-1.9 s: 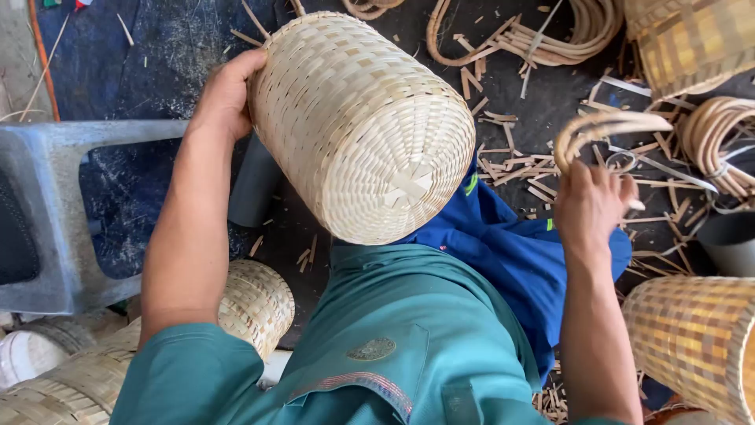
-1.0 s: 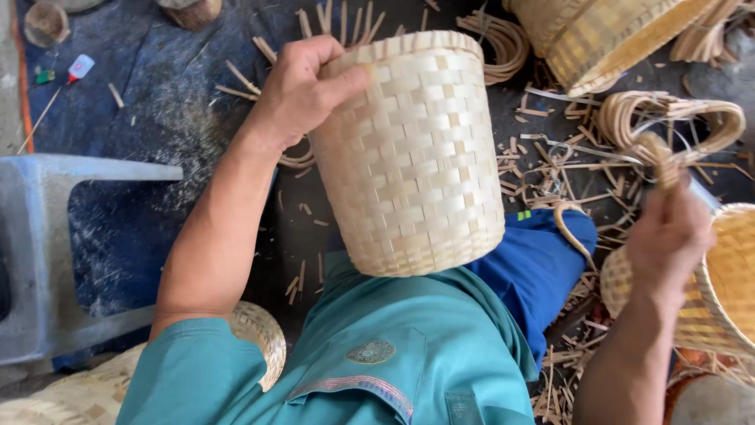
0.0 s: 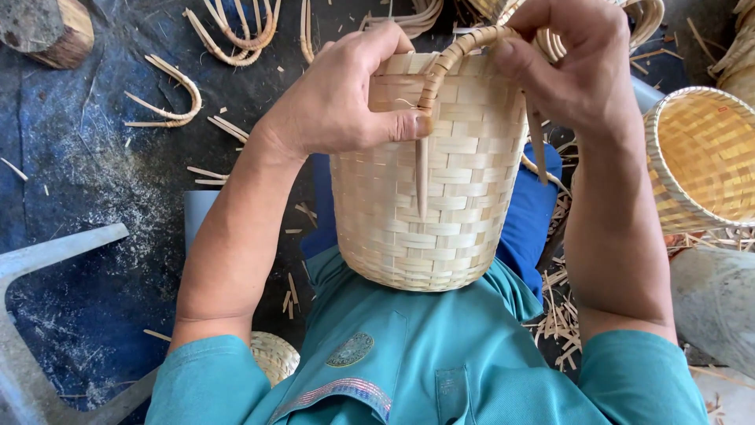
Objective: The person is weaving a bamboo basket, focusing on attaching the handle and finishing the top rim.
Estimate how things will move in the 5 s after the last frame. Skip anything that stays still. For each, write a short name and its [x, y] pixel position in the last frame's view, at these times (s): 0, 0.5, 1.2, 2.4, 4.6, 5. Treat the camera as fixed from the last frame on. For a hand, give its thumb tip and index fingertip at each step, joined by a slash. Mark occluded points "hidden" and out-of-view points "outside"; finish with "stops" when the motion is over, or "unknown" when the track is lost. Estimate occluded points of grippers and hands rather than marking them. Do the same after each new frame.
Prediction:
pale woven bamboo basket: [425, 175] [426, 165] [426, 159] [431, 165] [448, 163] [460, 173]
U-shaped wrapped rattan handle: [474, 42] [477, 51] [492, 27] [513, 35] hidden [522, 65]
left hand: [433, 133]/[403, 71] [429, 140]/[404, 64] [426, 219]/[414, 176] [437, 208]/[413, 174] [459, 221]/[424, 197] [479, 123]/[462, 41]
right hand: [493, 43]/[514, 38] [482, 51]/[467, 40] [539, 24]/[511, 28] [563, 25]/[563, 57] unknown

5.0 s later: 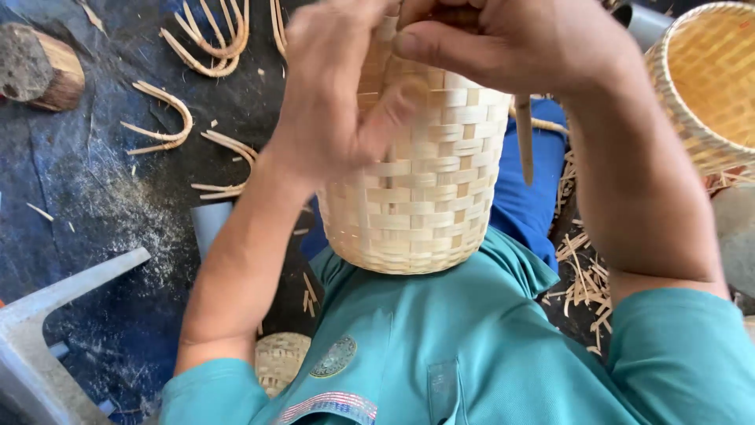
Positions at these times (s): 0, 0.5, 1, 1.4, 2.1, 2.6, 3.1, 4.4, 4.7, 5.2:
pale woven bamboo basket: [413, 153] [391, 166] [396, 165] [395, 160] [400, 163] [415, 171] [427, 178] [452, 179] [458, 179] [459, 176]
U-shaped wrapped rattan handle: [454, 21] [382, 36] [392, 38] [395, 36] [409, 36] [423, 35] [377, 40] [448, 59] [468, 64] [471, 57]
left hand: [409, 99]/[377, 14] [342, 71]/[345, 38] [361, 49]/[362, 29] [366, 45]/[372, 27] [377, 50]/[386, 28] [399, 39]/[429, 38] [327, 33]/[396, 44] [426, 47]/[454, 46] [450, 55]/[455, 54] [457, 40]/[456, 54]
right hand: [413, 37]/[420, 34] [456, 150]/[413, 31] [433, 160]/[419, 44] [430, 158]/[422, 41] [447, 158]/[446, 36] [443, 52]/[472, 68] [387, 60]/[425, 66] [444, 69]/[482, 90] [465, 79]/[499, 103] [478, 81]/[502, 98]

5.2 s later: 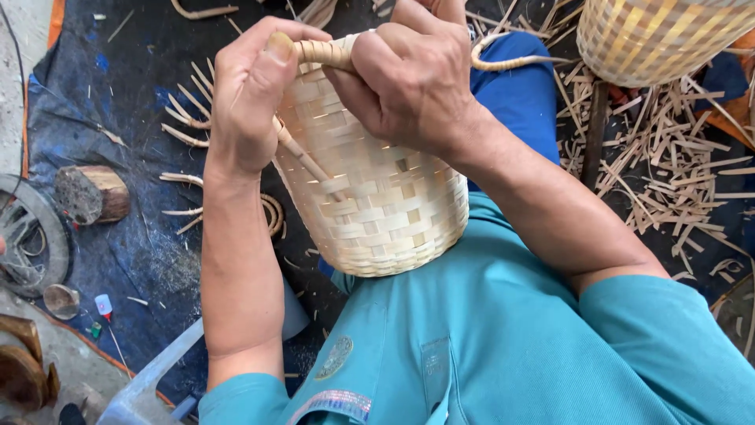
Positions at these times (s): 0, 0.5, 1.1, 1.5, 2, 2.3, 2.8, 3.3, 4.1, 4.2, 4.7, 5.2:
pale woven bamboo basket: [372, 163] [370, 162] [370, 157] [366, 165] [401, 74] [400, 120] [423, 111] [420, 123] [415, 122] [413, 122] [397, 119] [401, 120]
U-shaped wrapped rattan handle: [324, 53] [344, 60] [331, 52] [331, 64] [307, 157] [327, 202] [345, 178] [323, 172] [320, 166] [317, 165] [313, 159] [311, 158]
left hand: [285, 51]/[320, 53] [310, 42]/[315, 75] [287, 42]/[295, 84] [290, 40]/[292, 88] [270, 163]/[320, 140] [276, 197]/[351, 157] [271, 214]/[307, 144] [406, 224]/[351, 188] [388, 214]/[355, 203] [388, 215]/[352, 202] [384, 204]/[342, 192] [385, 202]/[343, 187]
right hand: [348, 69]/[378, 74] [366, 76]/[396, 93] [347, 76]/[379, 72] [356, 79]/[394, 79] outside outside/[420, 18] outside/[417, 17] outside/[440, 15] [465, 1]/[438, 15] [459, 7]/[429, 25] [445, 178]/[457, 141] [436, 187]/[434, 161]

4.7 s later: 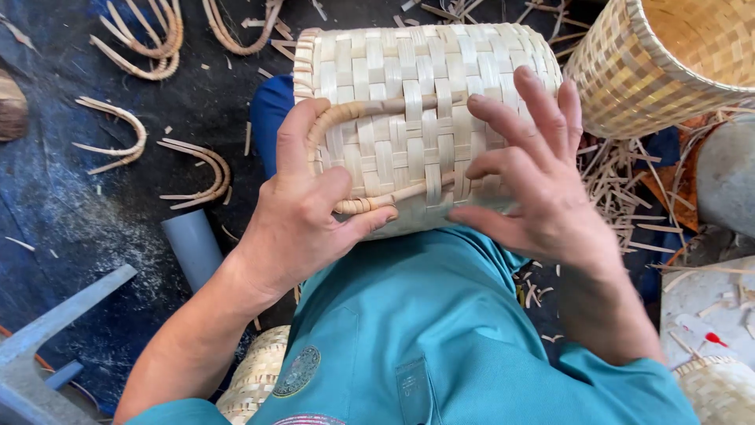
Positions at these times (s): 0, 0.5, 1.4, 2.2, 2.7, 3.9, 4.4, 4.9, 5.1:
pale woven bamboo basket: [425, 128] [425, 127] [437, 125] [411, 103] [425, 106] [420, 93] [392, 139] [278, 125] [272, 160]
U-shaped wrapped rattan handle: [316, 144] [313, 143] [328, 141] [327, 158] [318, 165] [306, 113] [276, 223] [118, 150] hidden
left hand: [385, 215]/[343, 192] [386, 212]/[343, 185] [393, 208]/[346, 158] [383, 208]/[300, 126] [388, 227]/[294, 122] [375, 171]/[294, 68] [228, 106]/[262, 71] [120, 123]/[131, 74] [74, 70]/[91, 63]
right hand: [456, 202]/[482, 169] [439, 206]/[448, 180] [459, 203]/[466, 174] [500, 96]/[492, 16] [498, 101]/[498, 26] [489, 60]/[490, 1] [483, 158]/[479, 75] [414, 92]/[394, 35] [358, 116]/[335, 36]

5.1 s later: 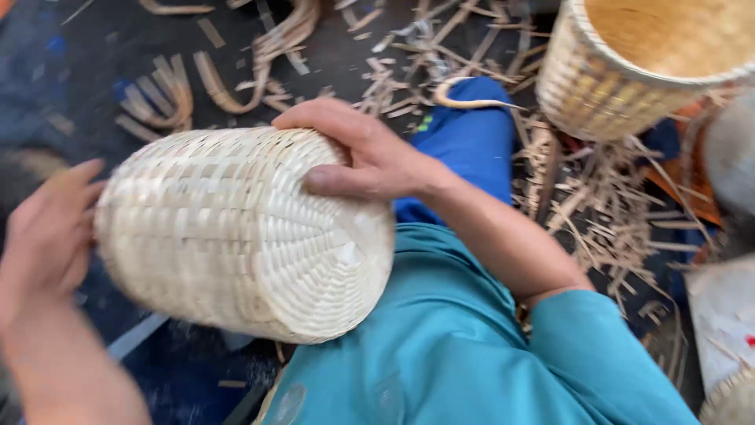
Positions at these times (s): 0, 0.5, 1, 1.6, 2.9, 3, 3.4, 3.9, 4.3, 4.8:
pale woven bamboo basket: [245, 234] [248, 207] [258, 215] [240, 190] [379, 172] stops
U-shaped wrapped rattan handle: [445, 96] [461, 74] [462, 82] outside [397, 45] [397, 45] outside outside outside outside
left hand: [96, 182]/[111, 171] [115, 193]/[143, 198] [105, 182]/[127, 177] [123, 137]/[126, 133] [370, 152]/[339, 50] [370, 148]/[335, 44] [364, 193]/[337, 154] [388, 210]/[363, 168] [392, 208]/[367, 165] [395, 202]/[364, 179]
right hand: [314, 182]/[283, 122] [455, 104]/[465, 81] [465, 104]/[468, 86] outside [397, 43]/[390, 27] [399, 41]/[392, 27] outside outside outside outside

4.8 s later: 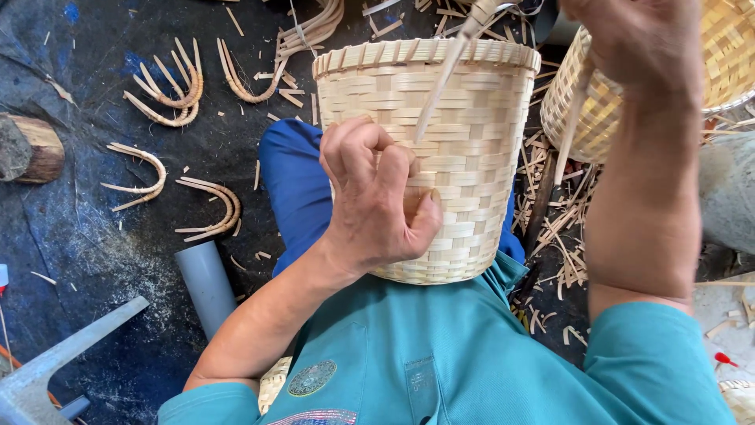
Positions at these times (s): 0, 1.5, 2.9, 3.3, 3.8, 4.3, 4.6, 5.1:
pale woven bamboo basket: [425, 159] [426, 165] [410, 156] stops
U-shaped wrapped rattan handle: [495, 7] [472, 49] [412, 57] [404, 56] [405, 57] [403, 61] [402, 61] [400, 55]
left hand: [432, 195]/[409, 168] [443, 219]/[411, 202] [392, 76]/[383, 32] [383, 76]/[381, 35] [380, 77]/[380, 36] [378, 81]/[382, 39] [379, 81]/[381, 38] [371, 77]/[378, 38]
right hand: outside/[573, 3] [512, 63]/[508, 58] [458, 160]/[459, 146] [436, 161]/[448, 155] [448, 178]/[452, 164] [439, 176]/[452, 161] [440, 176]/[455, 160] [441, 168]/[455, 157]

